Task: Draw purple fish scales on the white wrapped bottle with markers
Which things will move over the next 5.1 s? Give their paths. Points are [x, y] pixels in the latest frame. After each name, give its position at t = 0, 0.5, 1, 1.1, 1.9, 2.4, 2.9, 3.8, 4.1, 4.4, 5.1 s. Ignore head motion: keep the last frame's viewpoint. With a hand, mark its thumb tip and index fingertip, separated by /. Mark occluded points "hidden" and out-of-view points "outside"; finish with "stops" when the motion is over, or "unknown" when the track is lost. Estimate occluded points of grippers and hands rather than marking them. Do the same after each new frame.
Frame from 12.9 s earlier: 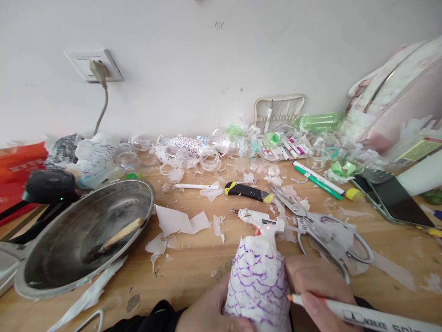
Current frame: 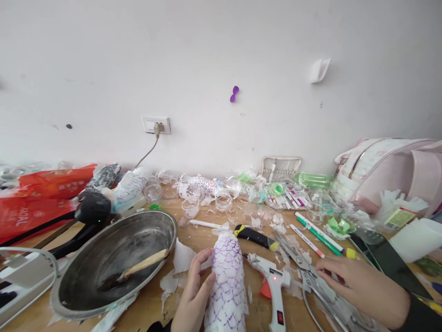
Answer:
green plastic bottle: [315, 181] [315, 181] [315, 181] [315, 181] [315, 181] [315, 181] [310, 188] [284, 225] [276, 232] [257, 245] [266, 273]
white tissue scrap: hidden hidden hidden hidden hidden hidden hidden [264, 231] [260, 250] [260, 231] [259, 230]
left hand: [211, 269]/[211, 254] [210, 270]/[209, 255] [208, 268]/[204, 256] [208, 267]/[204, 256] [209, 268]/[206, 257] [207, 264]/[203, 255] [207, 267]/[202, 258] [277, 264]/[263, 214] [254, 253]/[258, 216] [259, 243]/[236, 199] [249, 229]/[238, 213]

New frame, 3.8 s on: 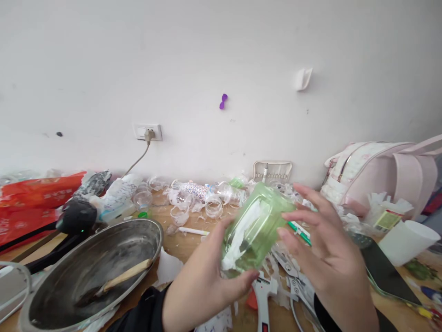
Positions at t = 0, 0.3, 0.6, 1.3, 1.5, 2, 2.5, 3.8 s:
green plastic bottle: [256, 231] [252, 237] [230, 251] [236, 281] [237, 280] [238, 284] [243, 286] [240, 273]
white tissue scrap: [240, 238] [238, 257] [235, 237] [236, 236] [239, 235] [292, 228] hidden hidden
left hand: [253, 272]/[243, 219] [234, 261]/[239, 222] [234, 250]/[214, 205] [226, 236]/[218, 219] [230, 235]/[220, 221] [246, 260]/[235, 233] [248, 261]/[234, 230] [243, 287]/[262, 254]
right hand: [286, 231]/[284, 225] [264, 236]/[260, 226] [252, 253]/[251, 247] [253, 255]/[243, 264] [264, 247]/[257, 257] [311, 223]/[307, 220] unknown

